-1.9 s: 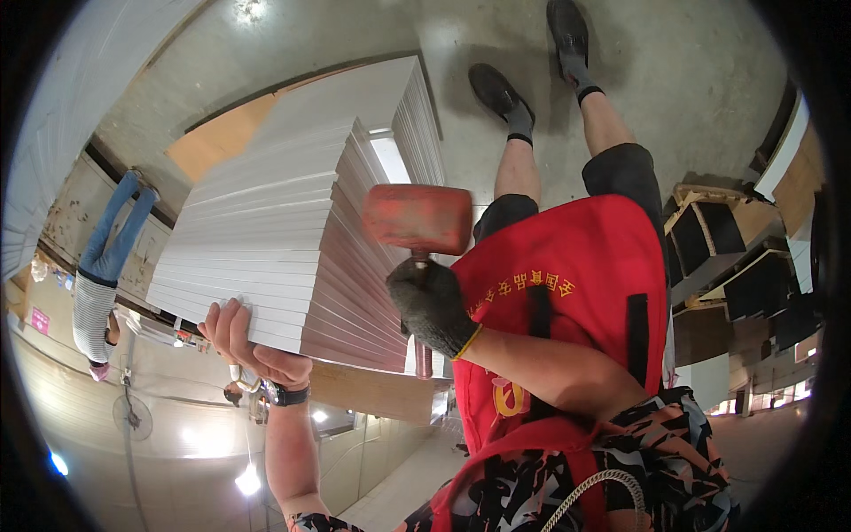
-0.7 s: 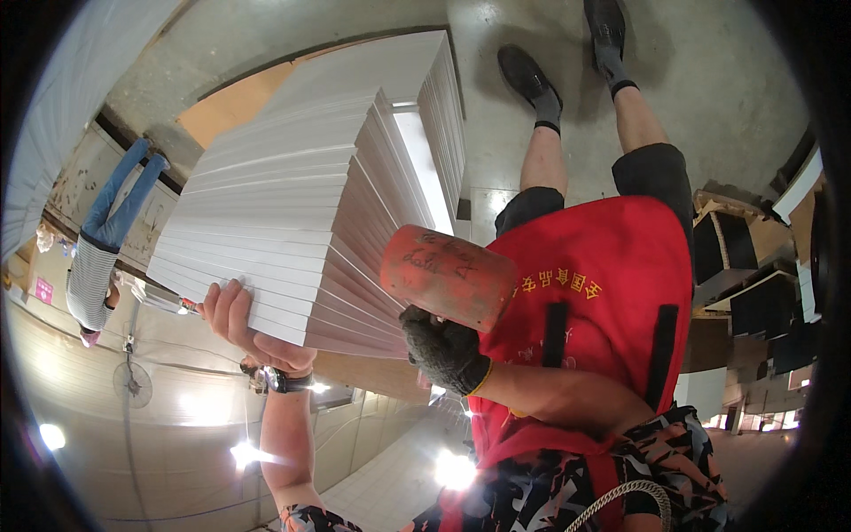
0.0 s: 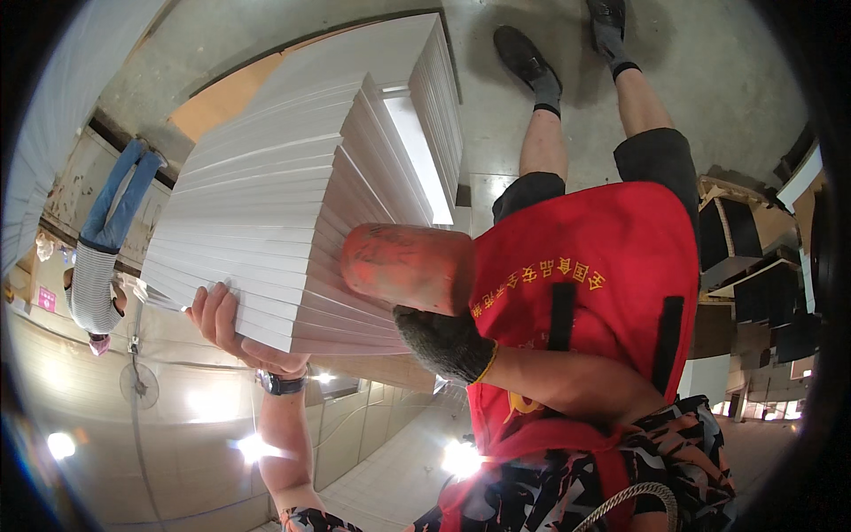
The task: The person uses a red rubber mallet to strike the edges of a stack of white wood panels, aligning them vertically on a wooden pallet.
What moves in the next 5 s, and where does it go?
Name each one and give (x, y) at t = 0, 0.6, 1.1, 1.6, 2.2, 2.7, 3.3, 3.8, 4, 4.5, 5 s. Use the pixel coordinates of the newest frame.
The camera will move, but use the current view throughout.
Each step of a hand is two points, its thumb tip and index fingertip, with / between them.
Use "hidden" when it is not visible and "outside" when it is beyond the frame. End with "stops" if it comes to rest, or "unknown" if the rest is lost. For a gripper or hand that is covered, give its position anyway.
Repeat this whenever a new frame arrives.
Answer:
red rubber mallet: (408, 271) (396, 312) (395, 313) (392, 331) (395, 378) (406, 345) (394, 323) (397, 302) (408, 306) (419, 271) (414, 248)
right hand: (402, 332)/(396, 323) (394, 355)/(382, 337) (389, 349)/(378, 328) (365, 349)/(343, 312) (355, 383)/(325, 365) (373, 359)/(347, 339) (363, 333)/(345, 305) (386, 342)/(375, 306) (382, 327)/(367, 292) (393, 333)/(385, 321) (395, 311)/(395, 308)

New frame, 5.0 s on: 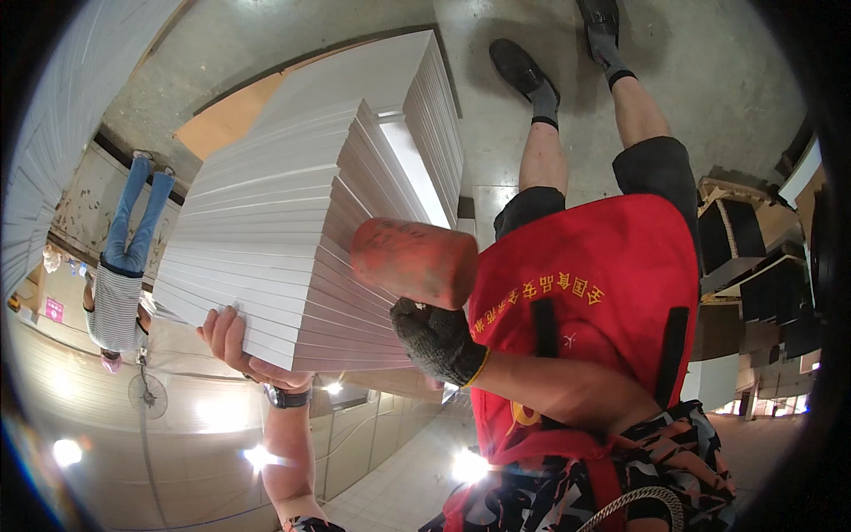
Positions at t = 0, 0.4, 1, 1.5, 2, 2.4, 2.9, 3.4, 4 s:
red rubber mallet: (414, 266) (400, 247) (398, 282) (425, 211) (416, 194) (461, 156) (336, 13) (288, 111) (227, 97)
left hand: (260, 364)/(239, 318) (262, 363)/(238, 316) (260, 363)/(236, 319) (259, 361)/(237, 317) (261, 361)/(241, 319) (267, 351)/(247, 312) (275, 334)/(257, 298) (282, 345)/(265, 306) (287, 369)/(277, 323)
right hand: (396, 326)/(396, 323) (393, 297)/(395, 304) (401, 333)/(397, 331) (397, 268)/(405, 279) (403, 256)/(408, 265) (451, 242)/(455, 240) (422, 52)/(407, 15) (361, 107)/(333, 86) (284, 94)/(260, 66)

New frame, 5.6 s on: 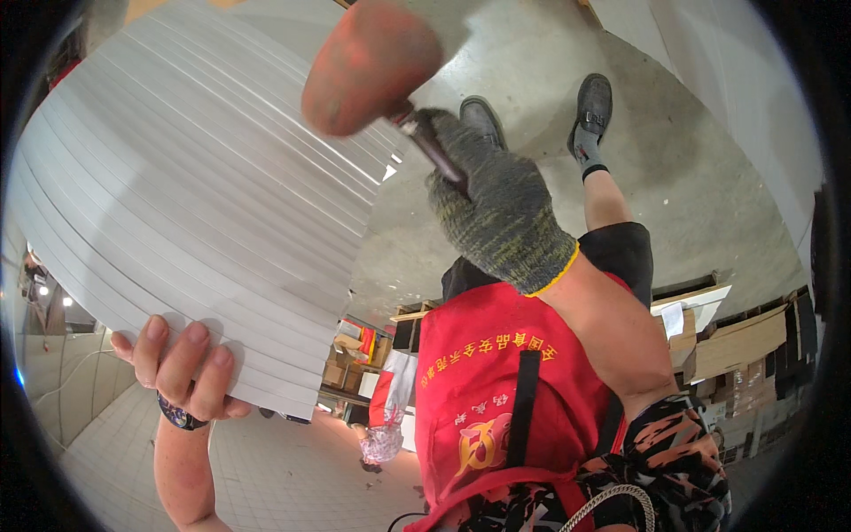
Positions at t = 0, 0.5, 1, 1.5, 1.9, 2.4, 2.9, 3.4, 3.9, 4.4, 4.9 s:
red rubber mallet: (376, 74) (421, 35) (407, 48) (379, 87) (396, 78) (403, 71) (353, 123) (384, 99) (360, 131) (414, 77) (383, 108)
left hand: (241, 411)/(221, 353) (239, 418)/(219, 357) (239, 420)/(218, 359) (246, 417)/(226, 359) (243, 418)/(224, 363) stops
right hand: (445, 182)/(435, 121) (446, 157)/(448, 96) (438, 157)/(442, 102) (443, 173)/(435, 124) (448, 154)/(448, 108) (449, 150)/(447, 107) (439, 222)/(420, 153) (445, 221)/(436, 153) (443, 223)/(431, 160) (455, 194)/(454, 135) (447, 200)/(438, 141)

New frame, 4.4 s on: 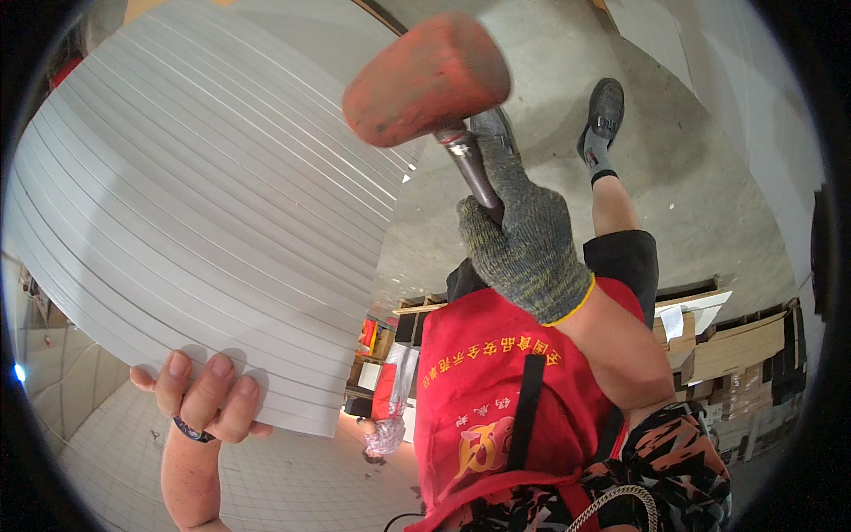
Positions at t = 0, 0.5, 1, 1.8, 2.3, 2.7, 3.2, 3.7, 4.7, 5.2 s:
red rubber mallet: (431, 88) (397, 116) (432, 89) (453, 81) (433, 96) (372, 132) (385, 126) (383, 108) (424, 70) (417, 85)
right hand: (471, 210)/(471, 150) (461, 212)/(452, 153) (475, 186)/(479, 125) (470, 181)/(479, 126) (477, 183)/(476, 136) (441, 246)/(432, 178) (451, 234)/(444, 164) (449, 225)/(440, 152) (459, 177)/(461, 123) (466, 173)/(465, 124)

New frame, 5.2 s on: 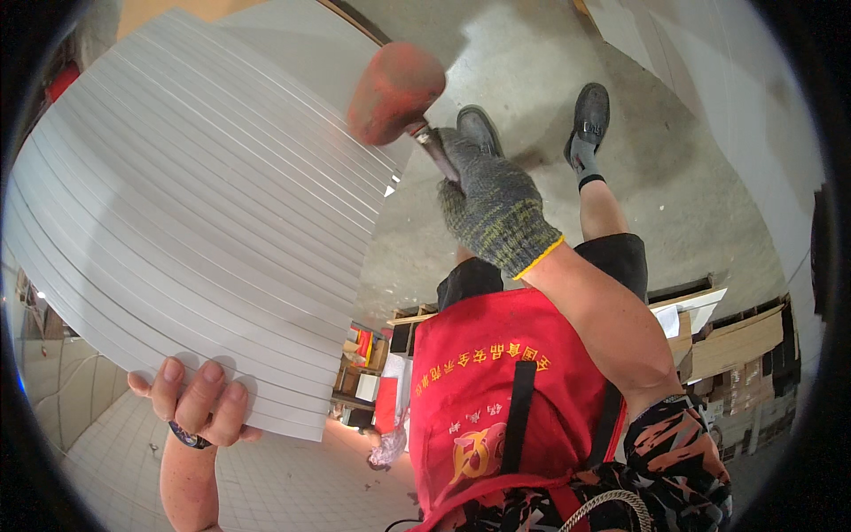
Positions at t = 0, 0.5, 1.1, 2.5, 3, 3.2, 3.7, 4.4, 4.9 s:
red rubber mallet: (399, 98) (408, 94) (396, 103) (340, 240) (351, 225) (337, 251) (372, 334) (384, 358) (338, 153)
left hand: (256, 439)/(237, 390) (256, 441)/(236, 391) (258, 441)/(241, 394) (269, 436)/(209, 390) (276, 432)/(196, 379) (273, 430)/(192, 378) (272, 425)/(188, 376) (278, 418)/(187, 385) (279, 417)/(194, 379)
right hand: (449, 184)/(447, 136) (445, 189)/(443, 139) (448, 208)/(444, 150) (423, 331)/(410, 296) (426, 329)/(409, 291) (424, 340)/(411, 308) (456, 389)/(408, 351) (448, 391)/(422, 362) (417, 315)/(401, 227)

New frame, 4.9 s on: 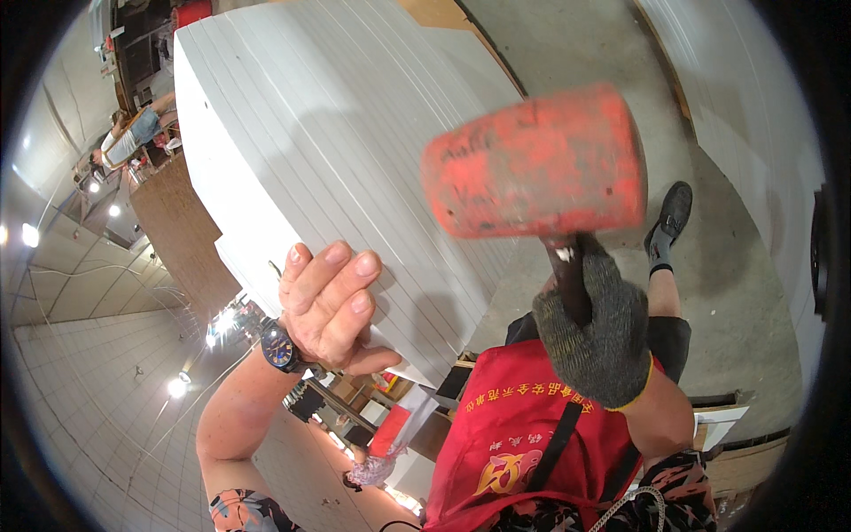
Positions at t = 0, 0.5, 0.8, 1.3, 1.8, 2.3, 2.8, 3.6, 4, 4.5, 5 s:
red rubber mallet: (537, 173) (587, 162) (674, 220) (592, 240) (489, 259) (500, 252) (482, 296) (471, 314) (519, 250) (503, 254) (511, 243)
left hand: (394, 363)/(363, 287) (401, 364)/(396, 287) (285, 515)/(251, 481) (377, 339)/(256, 221) (377, 369)/(247, 216) (374, 367)/(252, 217) (372, 366)/(254, 220) (368, 369)/(246, 217) (371, 369)/(243, 219) stops
right hand: (549, 307)/(565, 237) (587, 297)/(609, 225) (650, 314)/(670, 270) (590, 339)/(617, 279) (534, 355)/(534, 306) (537, 350)/(537, 304) (530, 376)/(532, 321) (525, 386)/(523, 335) (548, 346)/(554, 286) (541, 345)/(546, 285) (538, 345)/(548, 282)

